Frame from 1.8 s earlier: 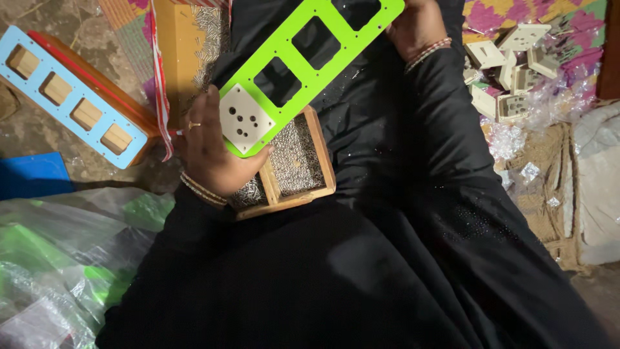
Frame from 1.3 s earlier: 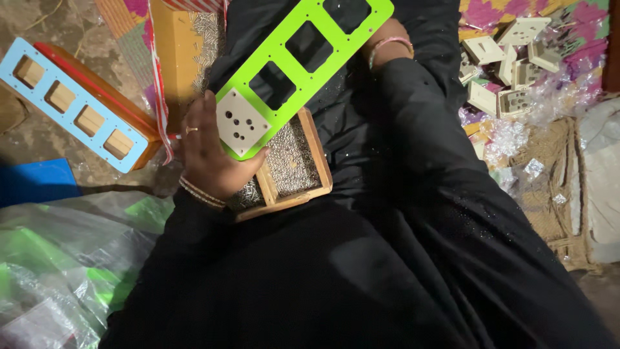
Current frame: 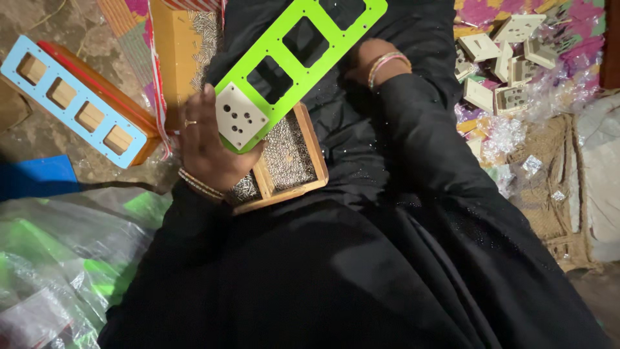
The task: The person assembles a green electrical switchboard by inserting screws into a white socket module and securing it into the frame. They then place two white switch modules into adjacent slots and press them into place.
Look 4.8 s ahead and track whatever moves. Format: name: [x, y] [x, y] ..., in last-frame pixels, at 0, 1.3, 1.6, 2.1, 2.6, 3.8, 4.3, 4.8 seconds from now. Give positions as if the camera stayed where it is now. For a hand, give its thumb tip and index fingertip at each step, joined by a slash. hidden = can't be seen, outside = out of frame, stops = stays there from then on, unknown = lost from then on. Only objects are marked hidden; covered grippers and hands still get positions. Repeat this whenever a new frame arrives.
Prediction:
green switchboard frame with white socket: [289, 61] [288, 62] [288, 64] [289, 64] [282, 50] [238, 148] [266, 194] [234, 218]
wooden two-compartment screw tray: [272, 161] [272, 161] [272, 161] [272, 161] [272, 161] [279, 174] [276, 188] [277, 246]
left hand: [263, 135]/[228, 98] [262, 141]/[208, 87] [263, 141]/[210, 87] [262, 143]/[210, 88] [260, 131]/[201, 83] [231, 173]/[157, 155] [235, 242]/[127, 252] [213, 253]/[74, 301]
right hand: [351, 70]/[356, 60] [352, 66]/[360, 61] [351, 67]/[353, 63] [348, 73]/[350, 70] [369, 46]/[363, 56] [333, 168]/[335, 156] [330, 158]/[342, 142] [374, 167]/[313, 148]

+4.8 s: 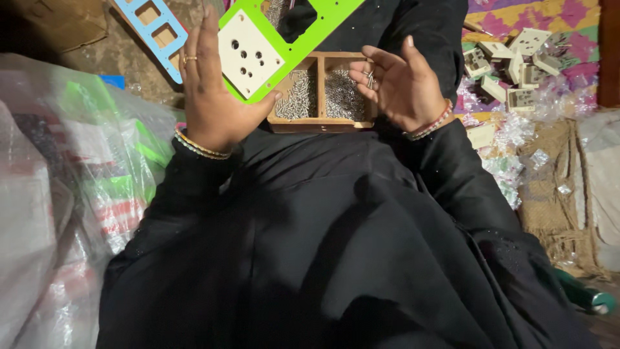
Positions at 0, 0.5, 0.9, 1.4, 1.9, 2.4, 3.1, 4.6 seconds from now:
green switchboard frame with white socket: [315, 24] [308, 36] [323, 27] [391, 46] [442, 113] [467, 119] [474, 126] [429, 134]
small handful of silver screws: [371, 80] [355, 77] [350, 63] hidden hidden hidden hidden hidden
left hand: [274, 93]/[206, 20] [272, 92]/[208, 15] [280, 89]/[216, 11] [318, 111]/[304, 26] [354, 139]/[391, 74] [323, 77]/[324, 28] [333, 77]/[333, 76] [348, 77]/[358, 69]
right hand: [413, 39]/[363, 50] [388, 38]/[347, 50] [380, 42]/[346, 45] [398, 125]/[441, 47] [400, 139]/[412, 77] [421, 139]/[453, 97] [430, 140]/[468, 103] [389, 150]/[405, 107]

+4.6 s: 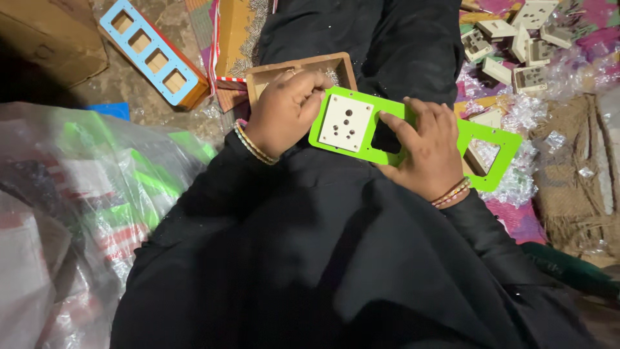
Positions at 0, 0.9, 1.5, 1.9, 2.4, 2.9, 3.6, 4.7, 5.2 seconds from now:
green switchboard frame with white socket: [415, 138] [405, 143] [403, 147] [426, 136] [457, 137] [455, 138] [422, 136] [414, 140] [413, 144]
left hand: [320, 93]/[329, 84] [331, 113]/[328, 108] [331, 133]/[334, 107] [307, 90]/[309, 74] [311, 92]/[310, 91] [323, 94]/[318, 94] [322, 111]/[330, 103] [332, 137]/[330, 132] [323, 147]/[337, 129]
right hand: [377, 158]/[385, 115] [372, 167]/[373, 126] [373, 170]/[376, 132] [389, 156]/[401, 114] [416, 150]/[441, 109] [415, 156]/[437, 111] [387, 158]/[399, 115] [382, 160]/[388, 122] [382, 159]/[393, 128]

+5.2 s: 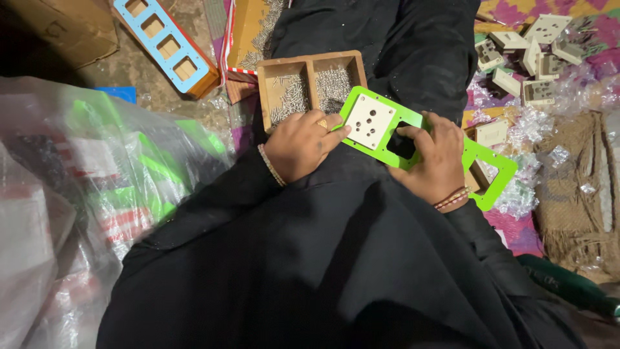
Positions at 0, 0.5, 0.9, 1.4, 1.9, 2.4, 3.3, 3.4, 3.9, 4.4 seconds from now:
green switchboard frame with white socket: [422, 147] [419, 145] [418, 144] [421, 134] [423, 138] [421, 137] [420, 134] [420, 136] [420, 141] [438, 139]
left hand: [334, 146]/[349, 128] [333, 145]/[343, 131] [335, 143]/[344, 131] [335, 134]/[345, 122] [337, 142]/[347, 132] [337, 142]/[346, 133] [332, 138]/[338, 127] [332, 139]/[337, 129] [335, 151]/[340, 134] [245, 50]/outside
right hand: [390, 161]/[403, 131] [391, 162]/[400, 130] [390, 164]/[399, 131] [392, 161]/[403, 124] [393, 162]/[403, 126] [394, 162]/[402, 127] [390, 160]/[398, 123] [389, 160]/[398, 123] [389, 164]/[399, 129] [407, 158]/[419, 124]

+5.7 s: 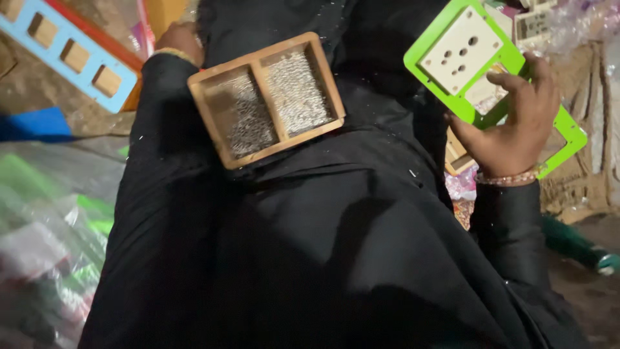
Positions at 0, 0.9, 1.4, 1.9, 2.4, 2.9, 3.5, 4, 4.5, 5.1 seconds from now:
green switchboard frame with white socket: [498, 97] [450, 115] [447, 125] [437, 129] [447, 135] [455, 133] [446, 136] [444, 136] [448, 133] [446, 119]
left hand: [196, 42]/[200, 33] [186, 19]/[184, 21] outside [306, 84]/[306, 72] [352, 134]/[348, 128] [359, 142]/[364, 132] [349, 149]/[361, 134] [349, 154]/[358, 143] [349, 159]/[355, 143] [330, 139]/[325, 137]
right hand: [452, 117]/[493, 85] [409, 141]/[432, 107] [403, 147]/[426, 116] [397, 150]/[413, 119] [397, 150]/[416, 120] [404, 148]/[424, 117] [401, 152]/[422, 119] [403, 155]/[419, 121] [402, 152]/[421, 120] [404, 146]/[425, 118]

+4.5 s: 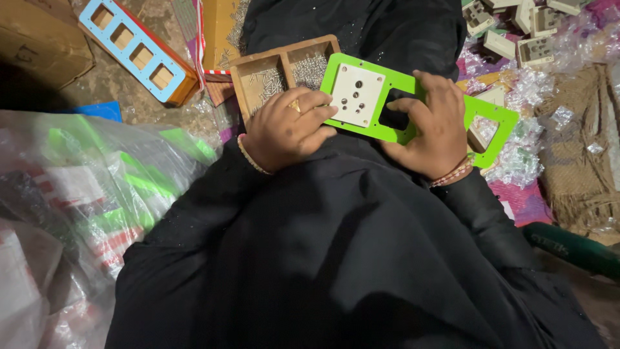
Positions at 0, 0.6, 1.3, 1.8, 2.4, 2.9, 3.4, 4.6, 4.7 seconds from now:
left hand: [329, 128]/[331, 109] [313, 109]/[309, 106] [304, 109]/[301, 107] [319, 117]/[324, 110] [319, 123]/[329, 115] [322, 125]/[326, 118] [317, 122]/[327, 110] [317, 113]/[301, 71] [319, 116]/[319, 85]

